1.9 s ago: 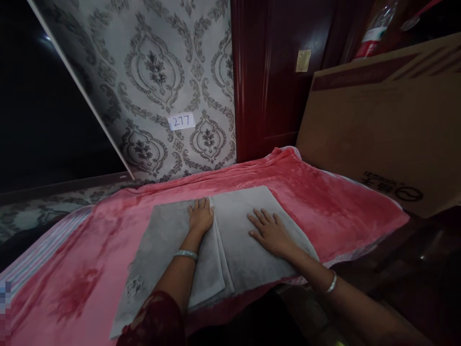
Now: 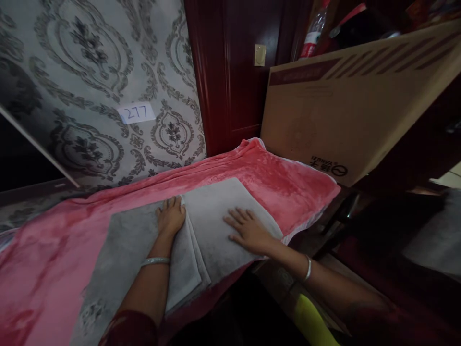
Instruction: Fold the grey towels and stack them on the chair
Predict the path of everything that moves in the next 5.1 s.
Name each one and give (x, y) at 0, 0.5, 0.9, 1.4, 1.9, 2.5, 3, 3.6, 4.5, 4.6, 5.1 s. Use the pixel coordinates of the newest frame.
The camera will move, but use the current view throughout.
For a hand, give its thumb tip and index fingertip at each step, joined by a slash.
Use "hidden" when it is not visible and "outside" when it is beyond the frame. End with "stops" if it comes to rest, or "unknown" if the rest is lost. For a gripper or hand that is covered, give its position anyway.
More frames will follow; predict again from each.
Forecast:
grey towel: (185, 248) (185, 248) (191, 248) (182, 251) (160, 259) (165, 254) (165, 250) (167, 253) (163, 257) (164, 255) (168, 255)
left hand: (182, 205)/(182, 197) (184, 215)/(183, 207) (193, 255)/(189, 236) (192, 257)/(193, 241) (140, 260)/(146, 246) (134, 268)/(139, 250) (133, 259)/(136, 246) (131, 257)/(134, 256) (130, 238)/(128, 240) (130, 231)/(128, 234) (126, 229)/(126, 230)
right hand: (229, 236)/(225, 218) (257, 213)/(256, 203) (257, 210)/(256, 202) (228, 205)/(223, 199) (161, 244)/(155, 239) (224, 217)/(219, 213) stops

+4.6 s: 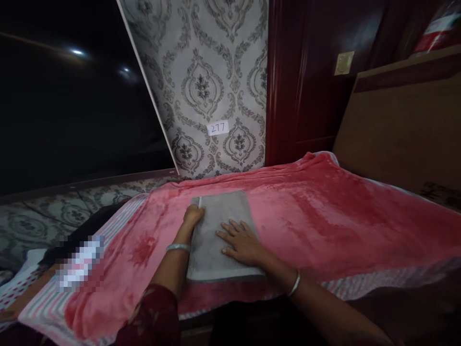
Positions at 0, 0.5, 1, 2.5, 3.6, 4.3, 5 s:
grey towel: (220, 236) (222, 237) (220, 234) (207, 251) (186, 280) (249, 234) (249, 234)
left hand: (204, 208)/(202, 210) (201, 206)/(200, 207) (196, 223)/(192, 214) (185, 276)/(178, 263) (143, 292)/(138, 283) unknown

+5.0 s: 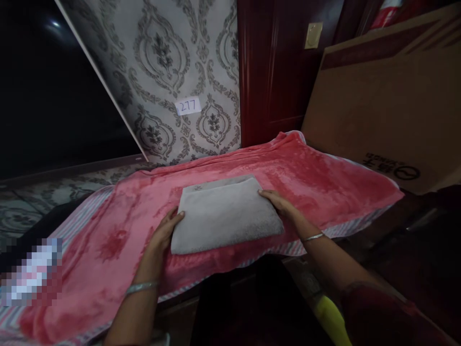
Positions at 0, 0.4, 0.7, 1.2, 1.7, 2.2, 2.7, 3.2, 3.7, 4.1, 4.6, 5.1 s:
grey towel: (224, 215) (220, 215) (208, 212) stops
left hand: (185, 212)/(180, 206) (183, 207)/(175, 190) (171, 208)/(159, 199) (162, 237)/(159, 231) (164, 243)/(162, 248) (164, 244)/(162, 252) (157, 248)/(158, 249) (163, 248)/(165, 247) (167, 248)/(172, 241) (162, 246)/(165, 244) (166, 240)/(165, 236) (165, 243)/(166, 248)
right hand: (257, 193)/(258, 198) (253, 190)/(249, 187) (244, 188)/(240, 184) (257, 203)/(256, 203) (256, 210)/(256, 203) stops

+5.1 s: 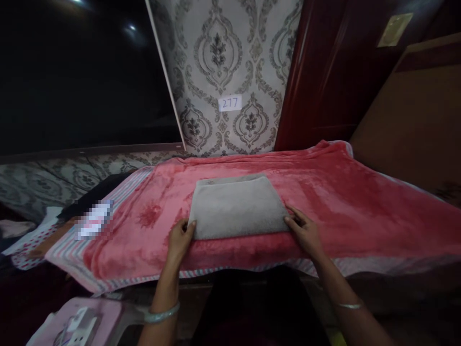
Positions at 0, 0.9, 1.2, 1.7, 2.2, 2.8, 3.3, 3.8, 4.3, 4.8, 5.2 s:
left hand: (194, 223)/(193, 228) (193, 224)/(191, 228) (194, 222)/(191, 226) (193, 225)/(191, 228) (194, 223)/(192, 227) (189, 223)/(187, 225) (230, 207)/(227, 194) (229, 206)/(221, 193) (210, 201)/(207, 192) (201, 194)/(200, 195) (201, 186)/(202, 188)
right hand: (285, 217)/(285, 206) (288, 224)/(284, 215) (287, 221)/(283, 213) (286, 220)/(283, 210) (286, 218)/(284, 209) (287, 217)/(286, 208) (245, 203)/(247, 190) (246, 204)/(248, 191) (249, 201)/(250, 190) (265, 189)/(266, 183) (267, 182)/(265, 180)

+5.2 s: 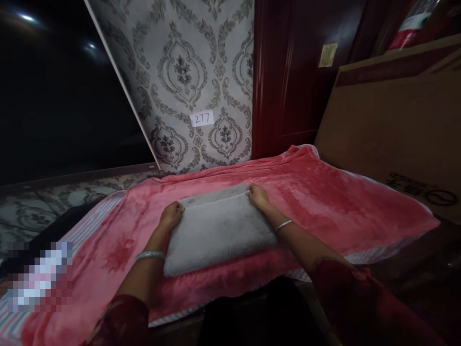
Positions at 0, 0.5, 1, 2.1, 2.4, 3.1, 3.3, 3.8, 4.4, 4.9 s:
left hand: (181, 209)/(182, 210) (180, 210)/(182, 211) (179, 211)/(180, 211) (226, 226)/(222, 211) (207, 224)/(202, 211) (198, 223)/(193, 211) (224, 230)/(220, 214) (218, 239)/(211, 224) (196, 239)/(192, 227) (254, 235)/(250, 220)
right hand: (249, 194)/(247, 192) (249, 197)/(248, 195) (249, 194)/(247, 193) (230, 217)/(230, 204) unknown

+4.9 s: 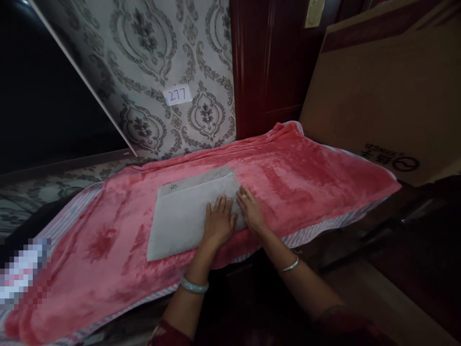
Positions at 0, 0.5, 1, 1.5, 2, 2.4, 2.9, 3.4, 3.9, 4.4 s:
left hand: (235, 214)/(233, 200) (190, 221)/(183, 209) (177, 224)/(170, 213) (177, 225)/(171, 215) (215, 205)/(211, 191) (186, 213)/(182, 200) (175, 216)/(171, 204) (207, 237)/(201, 218) (168, 237)/(168, 222) (167, 238)/(168, 223)
right hand: (243, 195)/(241, 184) (242, 194)/(236, 187) (220, 193)/(220, 179) (220, 192)/(223, 181) (223, 194)/(226, 184) (224, 196)/(227, 186) (224, 197)/(225, 186) (213, 219)/(211, 207) (211, 217)/(209, 203) (227, 195)/(227, 185)

